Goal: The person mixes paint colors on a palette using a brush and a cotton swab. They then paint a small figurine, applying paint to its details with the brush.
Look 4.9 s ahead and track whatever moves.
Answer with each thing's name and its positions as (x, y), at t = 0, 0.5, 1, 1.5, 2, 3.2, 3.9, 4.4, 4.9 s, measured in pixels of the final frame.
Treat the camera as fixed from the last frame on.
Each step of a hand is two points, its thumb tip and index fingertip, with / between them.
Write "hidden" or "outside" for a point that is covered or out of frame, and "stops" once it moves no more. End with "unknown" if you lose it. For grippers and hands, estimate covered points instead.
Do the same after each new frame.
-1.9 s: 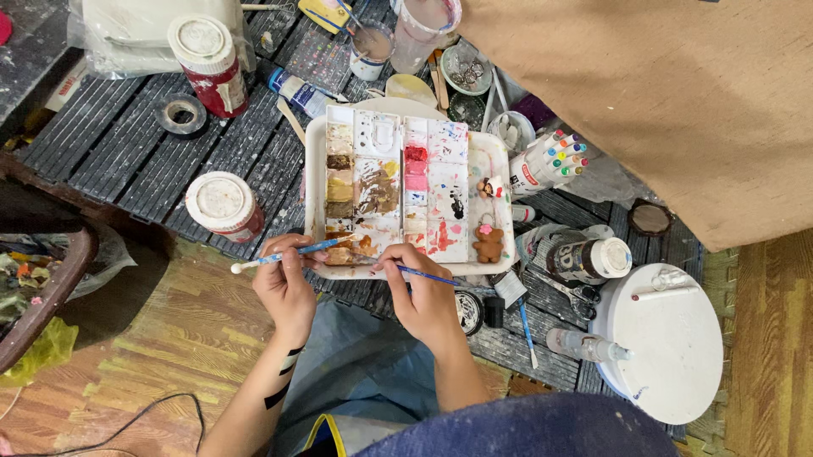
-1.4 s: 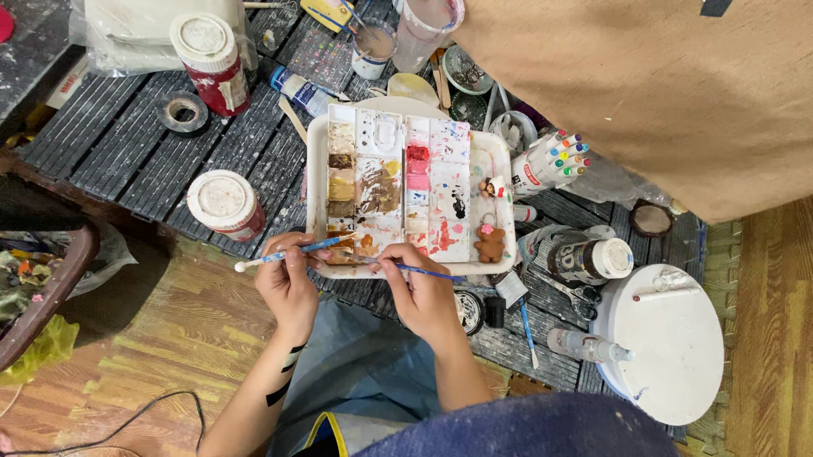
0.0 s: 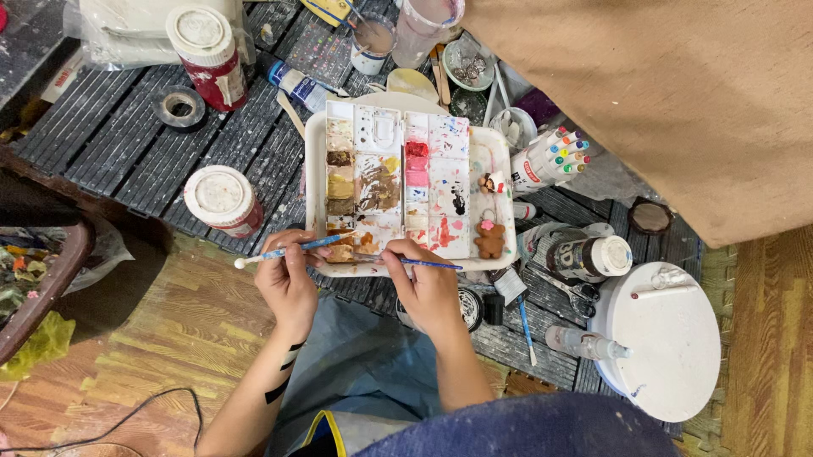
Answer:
light blue brush with white swab-like end: (292, 250) (302, 256) (300, 258) (297, 256) (298, 256) (311, 260) (311, 260) (305, 268) (289, 266)
thin dark blue paintbrush: (410, 261) (414, 255) (419, 257) (415, 276) (427, 274) (428, 264) (425, 274) (436, 280) (447, 290)
left hand: (294, 242)/(309, 236) (298, 250)/(313, 243) (298, 251)/(314, 246) (296, 250)/(311, 246) (297, 250)/(312, 245) (308, 255)/(321, 250) (308, 255)/(321, 250) (297, 263)/(315, 258) (287, 257)/(294, 252)
right hand: (385, 254)/(390, 249) (390, 249)/(387, 253) (402, 248)/(395, 252) (386, 269)/(388, 263) (405, 266)/(403, 264) (410, 254)/(404, 260) (399, 270)/(399, 266) (414, 273)/(410, 267) (426, 280)/(422, 272)

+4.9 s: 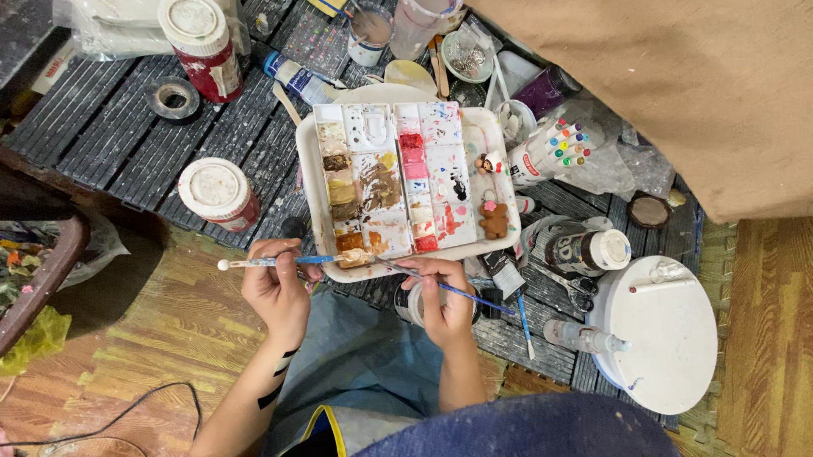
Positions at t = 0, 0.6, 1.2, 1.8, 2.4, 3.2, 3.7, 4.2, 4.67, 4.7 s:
light blue brush with white swab-like end: (287, 261) (290, 261) (269, 244) (282, 249) (266, 246) (294, 245) stops
thin dark blue paintbrush: (447, 287) (438, 284) (445, 290) (442, 289) (432, 274) (429, 273) (429, 270) stops
left hand: (285, 252)/(292, 247) (289, 245)/(299, 245) (272, 229)/(288, 242) (276, 222)/(283, 249) (249, 225)/(267, 238) (288, 228)/(303, 242) stops
right hand: (426, 276)/(422, 268) (421, 274)/(415, 268) (428, 281)/(423, 275) (421, 280)/(416, 273) (408, 268)/(406, 263) (403, 272)/(407, 265) (409, 269)/(410, 264) (414, 270)/(420, 263) stops

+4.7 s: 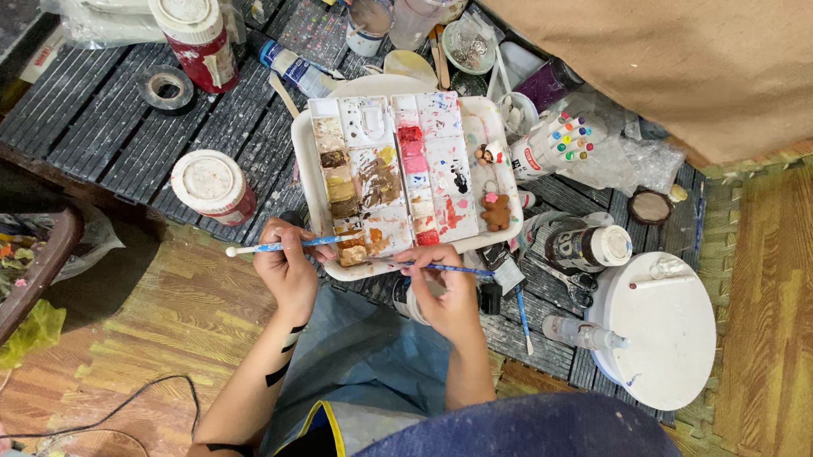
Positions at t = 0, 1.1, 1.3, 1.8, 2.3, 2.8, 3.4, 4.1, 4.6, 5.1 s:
thin dark blue paintbrush: (434, 267) (440, 255) (442, 255) (434, 261) (430, 259) (434, 254) (432, 253) (418, 257) (432, 255) (440, 253)
right hand: (411, 268)/(418, 261) (421, 255)/(431, 250) (425, 256)/(435, 250) (414, 263)/(423, 256) (412, 262)/(420, 256) (414, 257)/(421, 250) (413, 255)/(422, 249) (400, 258)/(408, 253) (418, 260)/(426, 256) (426, 258)/(435, 252)

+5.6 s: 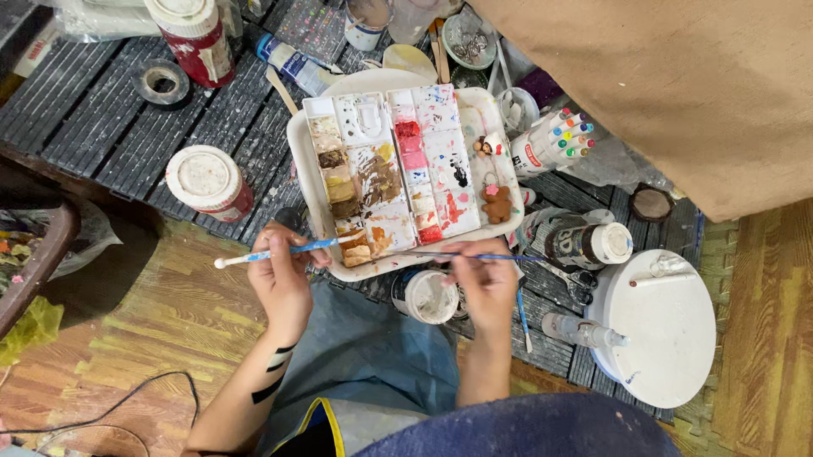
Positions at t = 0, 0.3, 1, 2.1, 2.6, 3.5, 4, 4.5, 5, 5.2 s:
light blue brush with white swab-like end: (287, 250) (281, 268) (272, 245) (290, 233) stops
thin dark blue paintbrush: (473, 256) (516, 296) (483, 339) (508, 323) (500, 344) (516, 321) (495, 313) (476, 315) (464, 304) (462, 332)
small white paint jar: (427, 294) (427, 294) (427, 294) (435, 302) (468, 327) (499, 330) (488, 326) (477, 327) (468, 332) (459, 327)
black jar lid: hidden (461, 298) (461, 298) (483, 320) (496, 336) (522, 330) (504, 327) (489, 327) (472, 331) (477, 331)
left hand: (276, 235)/(298, 244) (283, 258)/(290, 254) (269, 261)/(266, 235) (423, 329)/(408, 273) (439, 353)/(463, 299) (451, 350)/(469, 292) (440, 341)/(452, 285) (429, 339)/(446, 286) (429, 344)/(447, 289) (431, 333)/(432, 278)
right hand: (459, 257)/(467, 252) (528, 295)/(528, 295) (443, 331)/(477, 333) (450, 336)/(494, 337) (456, 353)/(494, 343) (465, 343)/(499, 328) (449, 338)/(482, 323) (436, 324)/(471, 316) (410, 324)/(454, 319) (431, 325)/(457, 319)

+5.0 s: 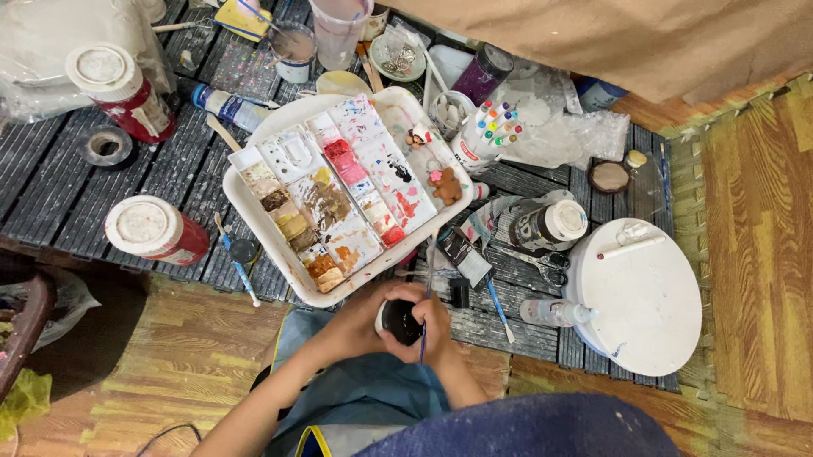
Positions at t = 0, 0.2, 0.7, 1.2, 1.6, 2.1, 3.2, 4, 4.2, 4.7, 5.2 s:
thin dark blue paintbrush: (427, 302) (425, 329) (424, 283) (412, 291) (416, 279) (376, 205) (248, 230) (250, 242) (238, 255) (209, 294) (261, 318)
red paintbrush: hidden hidden hidden hidden hidden hidden outside (352, 38) (355, 46) (464, 275) (393, 339)
small white paint jar: (395, 320) (391, 316) (391, 303) stops
black jar lid: (404, 320) (399, 315) (398, 303) stops
left hand: (400, 347)/(410, 290) (403, 336)/(395, 282) (327, 349)/(317, 315) (313, 312)/(293, 278) (323, 310)/(310, 286) (341, 250)/(332, 233) (282, 257)/(270, 257) (287, 265)/(274, 265) (282, 274)/(271, 271) (269, 276)/(265, 273) (311, 285)/(304, 290)
right hand: (377, 330)/(418, 318) (394, 326)/(419, 317) (409, 280)/(417, 280) (393, 282)/(393, 281) (395, 272)/(401, 269) (348, 233)/(352, 220) outside (347, 27)/(352, 30) (354, 29)/(359, 31) (440, 250)/(432, 241) (385, 334)/(396, 333)

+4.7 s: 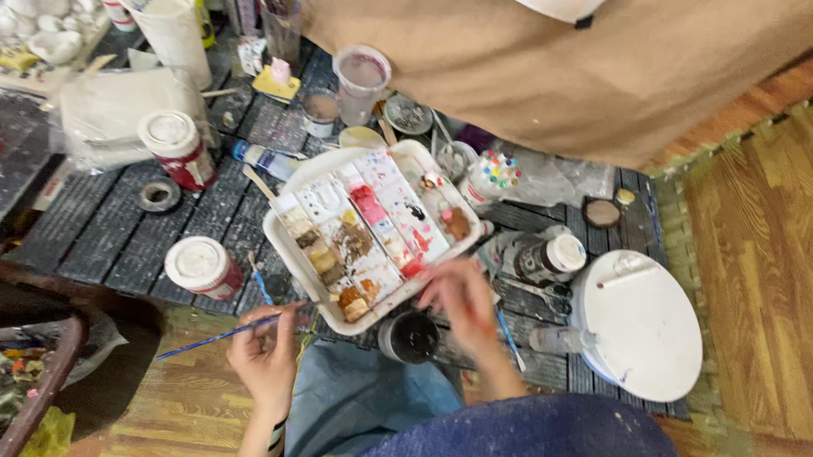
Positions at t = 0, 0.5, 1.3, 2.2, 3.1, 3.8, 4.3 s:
thin dark blue paintbrush: (235, 331) (281, 353) (282, 374) (270, 372) (295, 382) (299, 384) (301, 386)
red paintbrush: (467, 308) (403, 373) (407, 360) (394, 366) (399, 361) (405, 356) (405, 355)
left hand: (289, 313)/(285, 311) (327, 321)/(321, 326) (330, 332)/(320, 335) (308, 326)/(315, 337) (331, 335)/(317, 352) (337, 338)/(320, 354) (339, 339)/(323, 352)
right hand: (444, 286)/(436, 277) (396, 368)/(406, 366) (395, 354)/(401, 349) (384, 359)/(392, 355) (389, 356)/(396, 350) (397, 354)/(404, 348) (396, 351)/(403, 347)

